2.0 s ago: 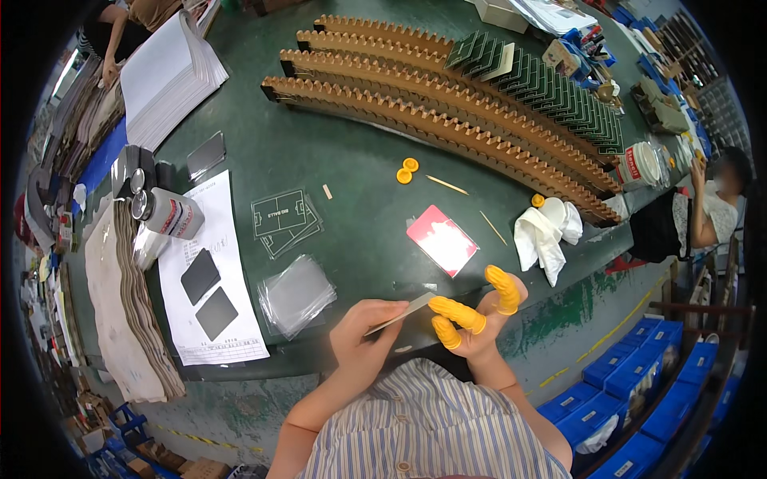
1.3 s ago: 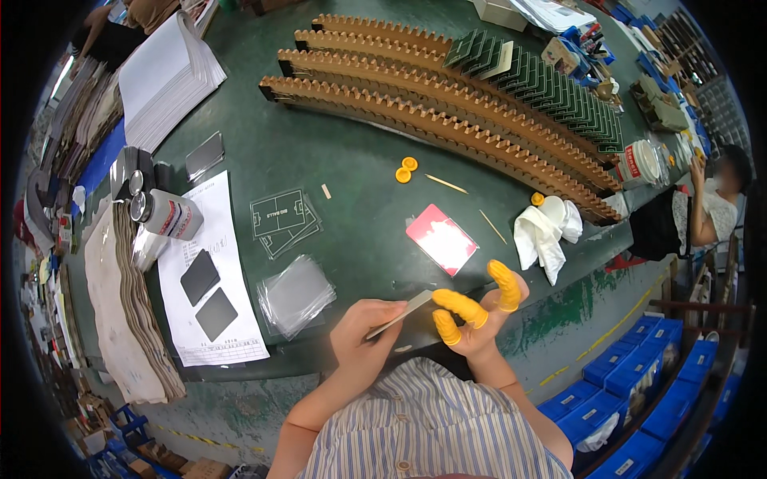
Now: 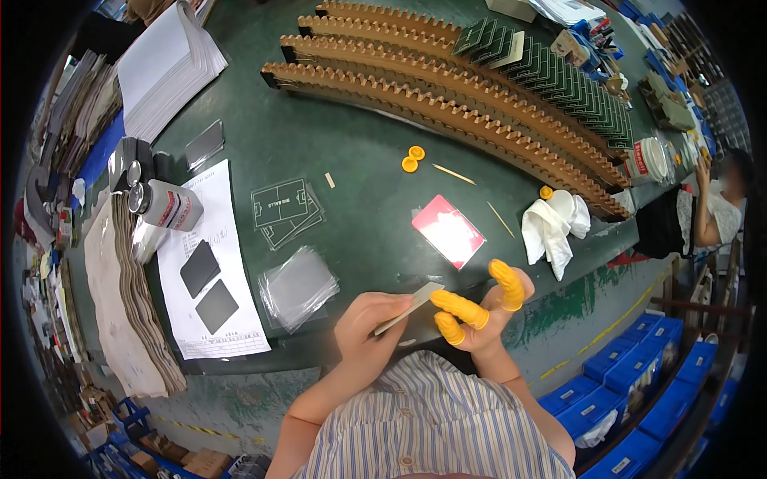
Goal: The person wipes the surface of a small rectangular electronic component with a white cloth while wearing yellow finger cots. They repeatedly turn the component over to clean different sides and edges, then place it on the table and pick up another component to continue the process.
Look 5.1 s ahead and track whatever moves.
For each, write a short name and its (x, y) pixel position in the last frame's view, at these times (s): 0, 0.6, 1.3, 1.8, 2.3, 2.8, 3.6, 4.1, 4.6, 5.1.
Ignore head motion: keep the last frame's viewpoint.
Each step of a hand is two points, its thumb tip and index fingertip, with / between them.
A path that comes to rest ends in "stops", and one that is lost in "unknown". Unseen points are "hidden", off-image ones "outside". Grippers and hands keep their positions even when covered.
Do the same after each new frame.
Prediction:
small thin rectangular card-like panel: (407, 309) (407, 309) (396, 314) (406, 316) (406, 316) (402, 316) (386, 320) (388, 319) (383, 319) (380, 322)
right hand: (434, 315)/(439, 295) (447, 299)/(452, 282) (419, 328)/(429, 302) (403, 349)/(408, 327) (403, 347)/(418, 315) (416, 338)/(428, 318) (411, 347)/(417, 321) (408, 344)/(406, 328) (405, 345)/(420, 306) (413, 334)/(444, 292)

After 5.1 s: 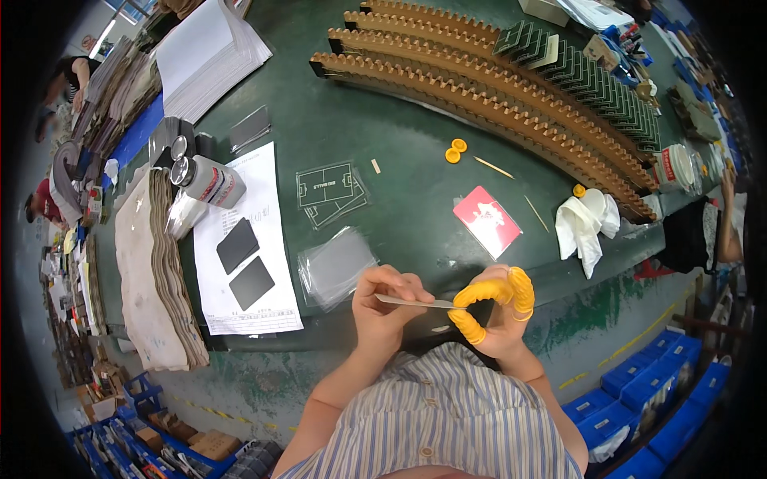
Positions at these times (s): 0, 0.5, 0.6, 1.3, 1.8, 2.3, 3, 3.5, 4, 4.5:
small thin rectangular card-like panel: (417, 303) (453, 309) (450, 303) (445, 303) stops
left hand: (428, 306)/(400, 289) (452, 315)/(449, 308) (452, 311)/(448, 303) (446, 311)/(442, 302) (442, 304)/(443, 299) stops
right hand: (448, 318)/(482, 276) (468, 328)/(486, 282) (490, 290)/(505, 243) (477, 245)/(494, 212) (483, 315)/(508, 270) (473, 330)/(520, 268) (469, 329)/(515, 263) (468, 322)/(479, 285) (465, 317)/(479, 282) (472, 315)/(492, 279)

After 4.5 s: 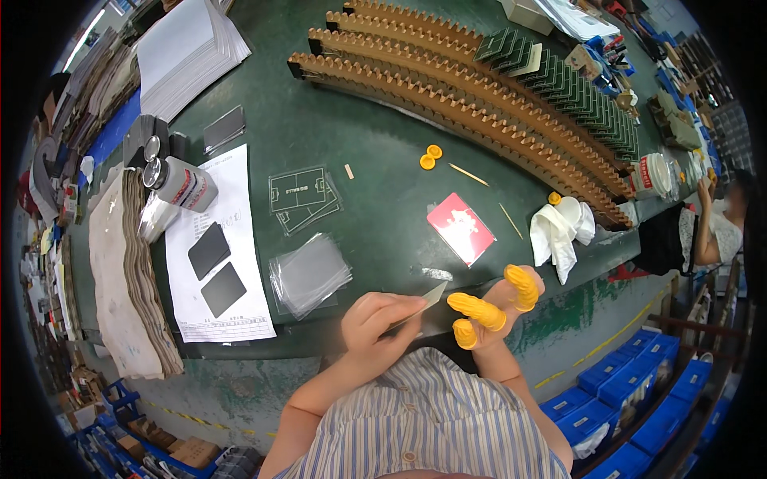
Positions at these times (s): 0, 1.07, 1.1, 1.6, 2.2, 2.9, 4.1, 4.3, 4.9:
small thin rectangular card-like panel: (419, 307) (413, 308) (413, 308) (411, 307) (412, 306) (409, 307) (403, 310) (402, 310) (413, 310)
left hand: (415, 310)/(418, 303) (412, 313)/(417, 298) (412, 313)/(417, 298) (411, 312)/(416, 297) (408, 309)/(414, 298) (407, 309)/(410, 299) (416, 318)/(409, 309) (419, 318)/(413, 309) (414, 314)/(397, 308)
right hand: (447, 323)/(467, 287) (442, 320)/(444, 290) (441, 318)/(443, 289) (434, 323)/(439, 292) (431, 319)/(454, 278) (438, 314)/(441, 287) (434, 333)/(437, 300) (433, 334)/(434, 302) (474, 328)/(464, 293)

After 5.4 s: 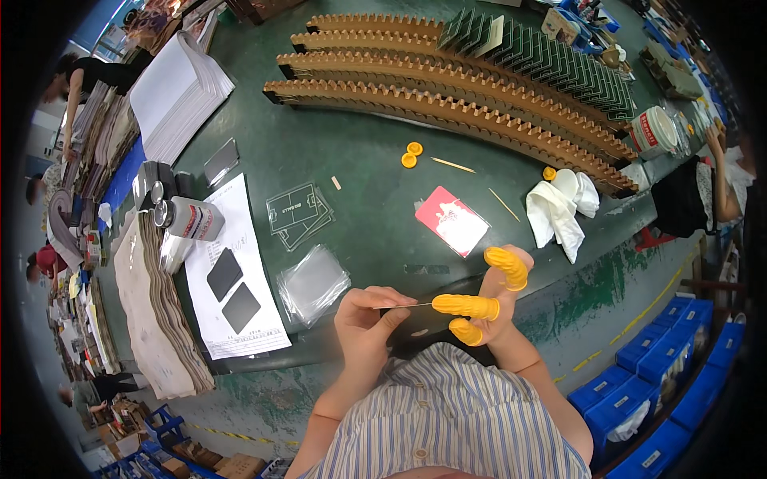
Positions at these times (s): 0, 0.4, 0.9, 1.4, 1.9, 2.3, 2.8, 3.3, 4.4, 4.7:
right hand: (444, 333)/(475, 268) (444, 329)/(452, 289) (446, 324)/(443, 297) (440, 328)/(439, 293) (429, 334)/(426, 295) (431, 330)/(426, 297) (436, 335)/(432, 299) (432, 333)/(430, 300) (436, 312)/(453, 256) (458, 244)/(477, 208)

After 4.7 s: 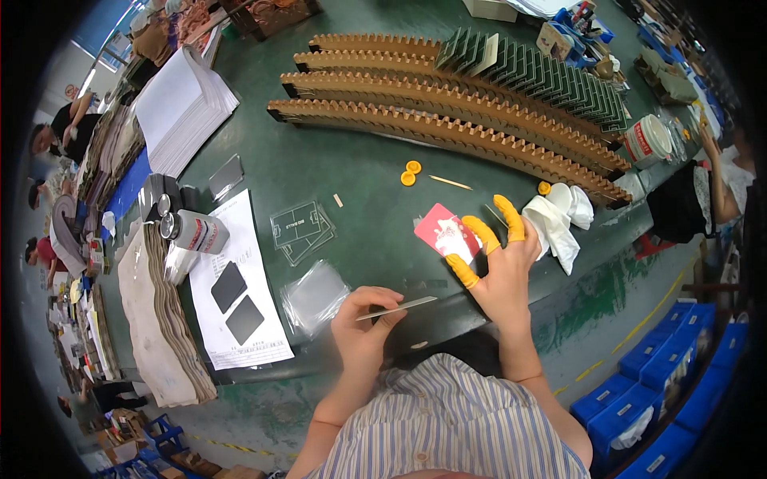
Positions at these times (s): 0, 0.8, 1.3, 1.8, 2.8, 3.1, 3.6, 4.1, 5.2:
right hand: (455, 259)/(473, 224) (441, 264)/(461, 228) (419, 338)/(423, 310) (410, 344)/(416, 308) (400, 347)/(407, 311) (408, 340)/(413, 312) (405, 344)/(415, 305) (423, 320)/(422, 296) (423, 327)/(424, 303)

